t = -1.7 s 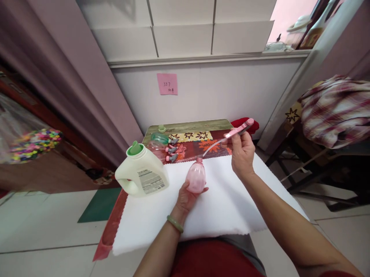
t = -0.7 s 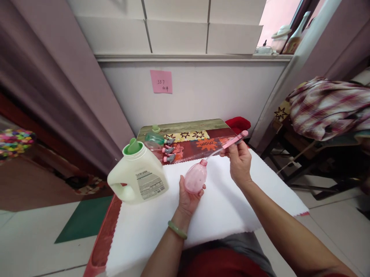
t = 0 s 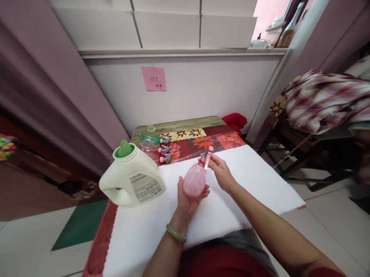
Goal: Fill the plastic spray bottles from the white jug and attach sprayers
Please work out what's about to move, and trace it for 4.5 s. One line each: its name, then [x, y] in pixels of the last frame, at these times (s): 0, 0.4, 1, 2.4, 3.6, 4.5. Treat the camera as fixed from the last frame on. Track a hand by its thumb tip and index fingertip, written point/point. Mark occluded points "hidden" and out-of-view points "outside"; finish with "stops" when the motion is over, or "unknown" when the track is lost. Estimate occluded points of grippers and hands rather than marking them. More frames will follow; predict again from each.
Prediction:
pink plastic spray bottle: [195, 180] [196, 180] [196, 181] [197, 181] [196, 182] [202, 178]
pink and grey trigger sprayer: [208, 156] [212, 154] [211, 155] [213, 157] [212, 157] [221, 156]
left hand: [182, 176]/[203, 177] [183, 176]/[203, 180] [184, 176]/[203, 179] [187, 175]/[205, 181] [186, 176]/[204, 184] [201, 183]/[197, 175]
right hand: [205, 159]/[201, 156] [208, 158]/[201, 156] [206, 160]/[201, 159] [206, 163]/[201, 161] [206, 162]/[200, 163] [214, 160]/[209, 160]

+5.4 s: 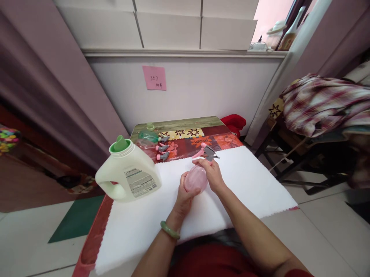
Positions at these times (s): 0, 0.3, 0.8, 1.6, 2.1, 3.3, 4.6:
left hand: [200, 189]/[191, 173] [197, 186]/[193, 173] [197, 187]/[194, 173] [180, 178]/[204, 183] [202, 193]/[198, 173] [184, 178]/[197, 174] [181, 174]/[203, 181]
right hand: [199, 159]/[196, 162] [205, 158]/[197, 157] [202, 163]/[204, 159] [207, 160]/[196, 158] [199, 164]/[202, 159] [198, 166]/[197, 158] [197, 162]/[198, 166]

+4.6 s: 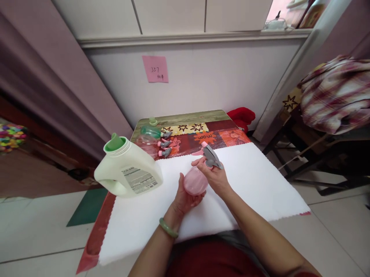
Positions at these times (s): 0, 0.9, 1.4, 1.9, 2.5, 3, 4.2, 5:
pink plastic spray bottle: [196, 181] [199, 171] [234, 130] stops
pink and grey trigger sprayer: [210, 156] [215, 148] [239, 115] stops
pink plastic spray bottle: [150, 151] [150, 151] [150, 151] [150, 151] [150, 151] [152, 153] [189, 174] [196, 178]
pink and grey trigger sprayer: [165, 152] [165, 152] [165, 152] [165, 152] [165, 154] [168, 153] [196, 146] [216, 161]
left hand: [181, 173]/[204, 181] [188, 175]/[196, 169] [206, 186]/[207, 179] [207, 187]/[209, 183] [208, 193]/[208, 188] [208, 194]/[207, 190] [188, 180]/[190, 172] [195, 186]/[193, 169]
right hand: [197, 163]/[197, 167] [195, 175]/[205, 162] [227, 134]/[238, 126] [233, 129]/[247, 122] [164, 155]/[163, 150] [163, 154]/[165, 154] [199, 170]/[204, 161] [195, 161]/[199, 164]

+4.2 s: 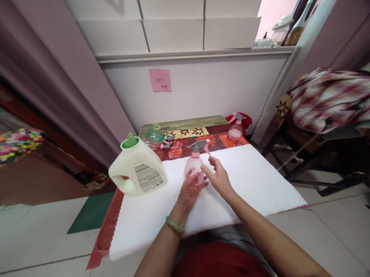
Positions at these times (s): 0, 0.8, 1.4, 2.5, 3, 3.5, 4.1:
pink plastic spray bottle: [194, 169] [201, 173] [203, 174] [198, 173] [198, 173] [200, 173] [195, 170]
pink and grey trigger sprayer: [199, 146] [218, 157] [220, 154] [215, 157] [218, 156] [221, 157] [256, 124]
left hand: [194, 175]/[195, 169] [200, 180]/[197, 166] [187, 173]/[209, 173] [185, 173]/[203, 173] [192, 175]/[196, 166] [193, 176]/[198, 167] [184, 171]/[199, 171]
right hand: [203, 165]/[207, 159] [200, 156]/[203, 160] [205, 149]/[205, 157] [200, 152]/[199, 159] [203, 151]/[202, 159] [207, 149]/[205, 158] [235, 125]/[240, 132]

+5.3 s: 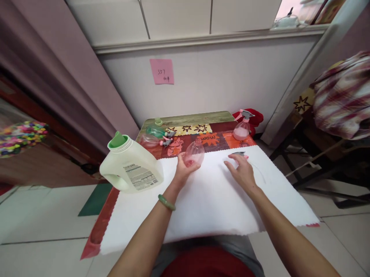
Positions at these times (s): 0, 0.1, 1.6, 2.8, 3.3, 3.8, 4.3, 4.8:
pink plastic spray bottle: [194, 154] hidden [201, 159] stops
white jug with green spout: [131, 165] [131, 165] [131, 165] [137, 169] [159, 166] [144, 169] [133, 179] [134, 168]
right hand: [226, 161]/[228, 158] [219, 166]/[220, 164] [218, 173]/[217, 176] [125, 162]/[138, 146] [170, 163]/[169, 152] [178, 156]/[173, 150] [180, 160]/[177, 162] [187, 154]/[182, 160]

